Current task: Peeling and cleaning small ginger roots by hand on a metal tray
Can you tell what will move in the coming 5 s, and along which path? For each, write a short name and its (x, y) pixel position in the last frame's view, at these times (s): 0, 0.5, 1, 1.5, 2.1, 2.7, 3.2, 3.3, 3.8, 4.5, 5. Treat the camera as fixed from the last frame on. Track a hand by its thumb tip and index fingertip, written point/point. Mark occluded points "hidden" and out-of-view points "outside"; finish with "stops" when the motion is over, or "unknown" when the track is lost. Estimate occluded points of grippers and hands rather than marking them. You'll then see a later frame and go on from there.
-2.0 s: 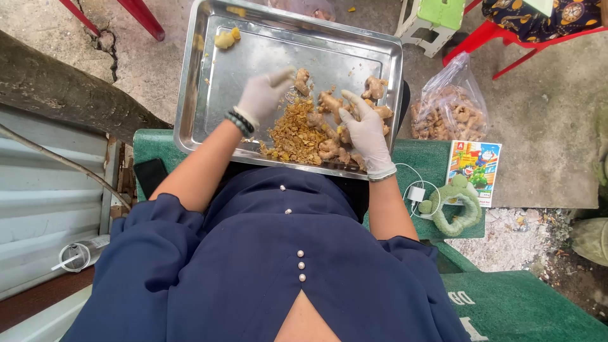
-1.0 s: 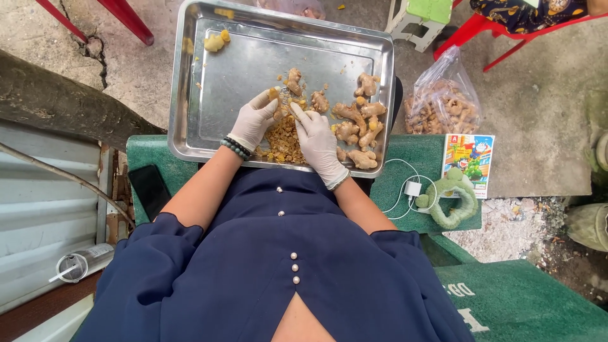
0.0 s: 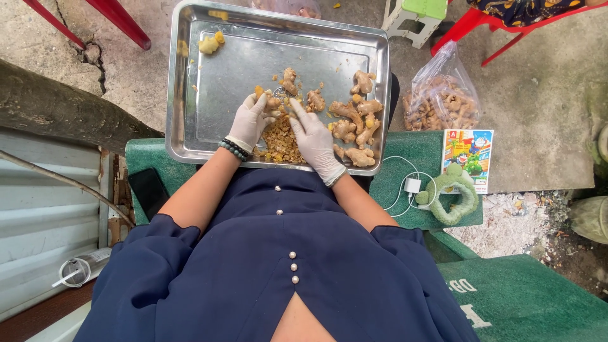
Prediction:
left hand: (265, 94)/(268, 92) (265, 94)/(267, 91) (270, 96)/(268, 91) (274, 97)/(271, 93) (275, 101)/(272, 96) (281, 108)/(273, 100) (269, 97)/(271, 83) (266, 95)/(269, 83) (269, 98)/(272, 85) stops
right hand: (292, 118)/(292, 98) (291, 87)/(289, 71) (281, 110)/(280, 92) (278, 111)/(279, 97) (280, 111)/(280, 97) (286, 98)/(285, 106) (292, 109)/(286, 95) (284, 113)/(280, 99) (274, 120)/(271, 106) (274, 117)/(271, 111) (285, 109)/(284, 98)

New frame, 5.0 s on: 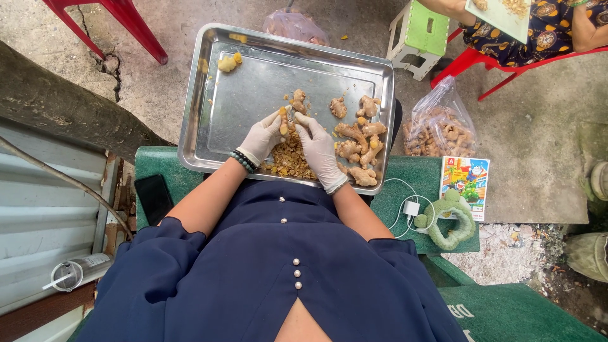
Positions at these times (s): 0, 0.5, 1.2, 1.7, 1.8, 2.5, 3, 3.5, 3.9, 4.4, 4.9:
small black-handled knife: hidden (295, 114) hidden hidden hidden hidden hidden hidden hidden (337, 162) hidden
left hand: (282, 116)/(286, 107) (272, 107)/(284, 109) (276, 114)/(282, 110) (276, 115)/(282, 112) (277, 113)/(284, 113) (277, 114)/(283, 116) (279, 113)/(283, 120) (276, 111)/(282, 117) (278, 114)/(283, 121) (278, 112)/(282, 119) (275, 110)/(284, 110)
right hand: (296, 125)/(296, 115) (302, 133)/(300, 113) (281, 140)/(281, 122) (277, 139)/(277, 125) (276, 139)/(276, 127) (279, 140)/(278, 125) (275, 136)/(276, 133) (286, 136)/(284, 119) (283, 138)/(283, 121) (285, 138)/(282, 125) (295, 129)/(297, 113)

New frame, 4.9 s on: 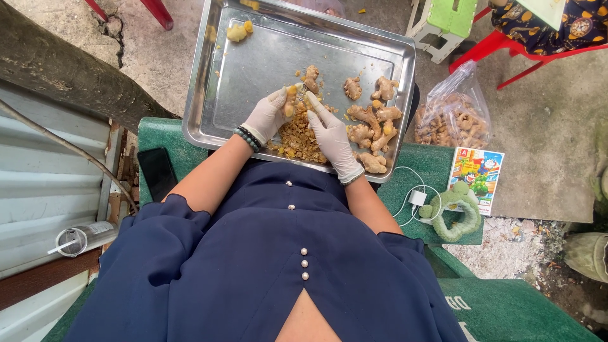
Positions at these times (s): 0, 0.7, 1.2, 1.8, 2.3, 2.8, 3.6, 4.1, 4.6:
left hand: (288, 87)/(296, 88) (287, 91)/(293, 80) (289, 92)/(294, 81) (290, 91)/(296, 83) (290, 91)/(296, 84) (291, 92)/(299, 88) (292, 95)/(299, 100) (289, 92)/(297, 88) (292, 96)/(297, 91)
right hand: (308, 110)/(311, 92) (296, 117)/(296, 101) (296, 110)/(294, 101) (295, 113)/(294, 101) (298, 115)/(299, 99) (301, 107)/(296, 95) (302, 112)/(296, 97) (299, 116)/(300, 97) (298, 113)/(294, 100)

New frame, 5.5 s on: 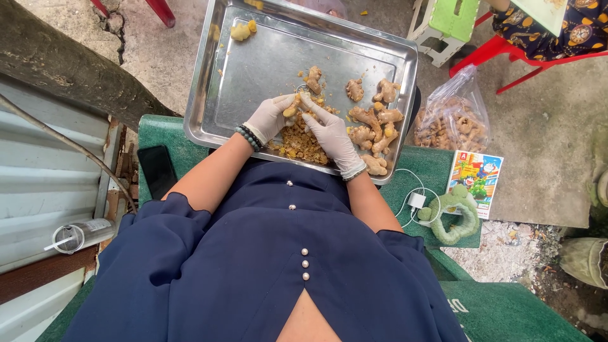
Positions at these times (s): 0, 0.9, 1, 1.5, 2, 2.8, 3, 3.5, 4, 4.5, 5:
left hand: (295, 95)/(302, 93) (295, 93)/(300, 92) (296, 91)/(302, 88) (294, 91)/(300, 86) (305, 108)/(303, 92) (306, 114)/(302, 99) (306, 114)/(302, 99) (307, 113)/(302, 99) (306, 109)/(304, 100) (304, 108)/(304, 101) (304, 104)/(304, 93)
right hand: (299, 114)/(302, 97) (319, 107)/(321, 86) (316, 108)/(315, 92) (304, 119)/(305, 100) (315, 112)/(317, 93) (313, 110)/(310, 100) (315, 110)/(313, 98) (318, 109)/(317, 97) (316, 108)/(315, 97) (318, 106)/(316, 94) (312, 109)/(315, 92)

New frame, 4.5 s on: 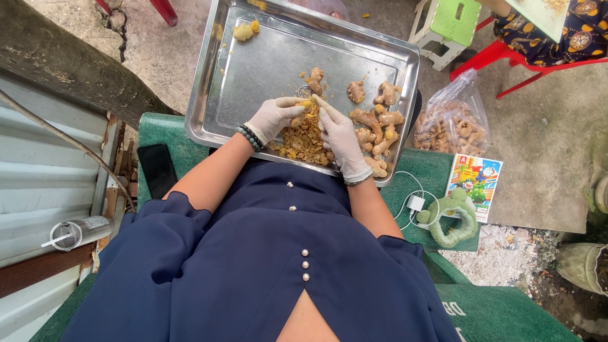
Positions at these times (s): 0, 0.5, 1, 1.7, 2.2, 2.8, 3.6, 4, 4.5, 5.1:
left hand: (305, 109)/(305, 102) (305, 105)/(306, 93) (310, 116)/(307, 95) (312, 120)/(306, 100) (311, 117)/(306, 97) (302, 103)/(305, 91) (294, 92)/(306, 95) (300, 102)/(307, 98) (301, 103)/(307, 98) (303, 108)/(307, 96)
right hand: (320, 107)/(318, 95) (314, 110)/(317, 93) (315, 107)/(316, 90) (320, 107)/(319, 97) (324, 105)/(321, 95) (316, 109)/(318, 94) (312, 109)/(312, 97) (307, 110)/(311, 97) (308, 109)/(310, 98) (314, 107)/(312, 97)

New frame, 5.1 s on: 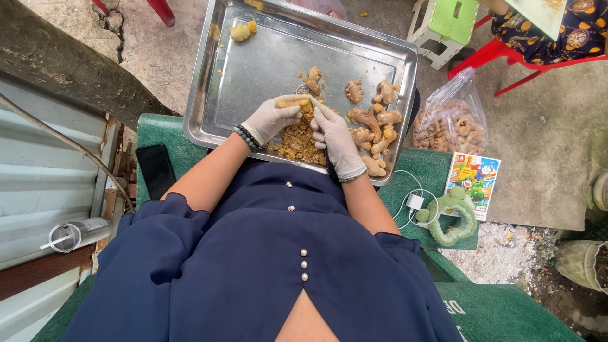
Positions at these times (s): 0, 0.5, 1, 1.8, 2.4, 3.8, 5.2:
left hand: (302, 107)/(305, 95) (297, 97)/(294, 104) (298, 99)/(297, 104) (298, 97)/(303, 98) (297, 97)/(305, 94) (293, 90)/(301, 89) (292, 96)/(298, 86)
right hand: (313, 107)/(311, 97) (308, 108)/(308, 95) (309, 108)/(307, 98) (308, 108)/(304, 99) (309, 108)/(306, 100) (304, 111)/(303, 97) (298, 120)/(301, 102)

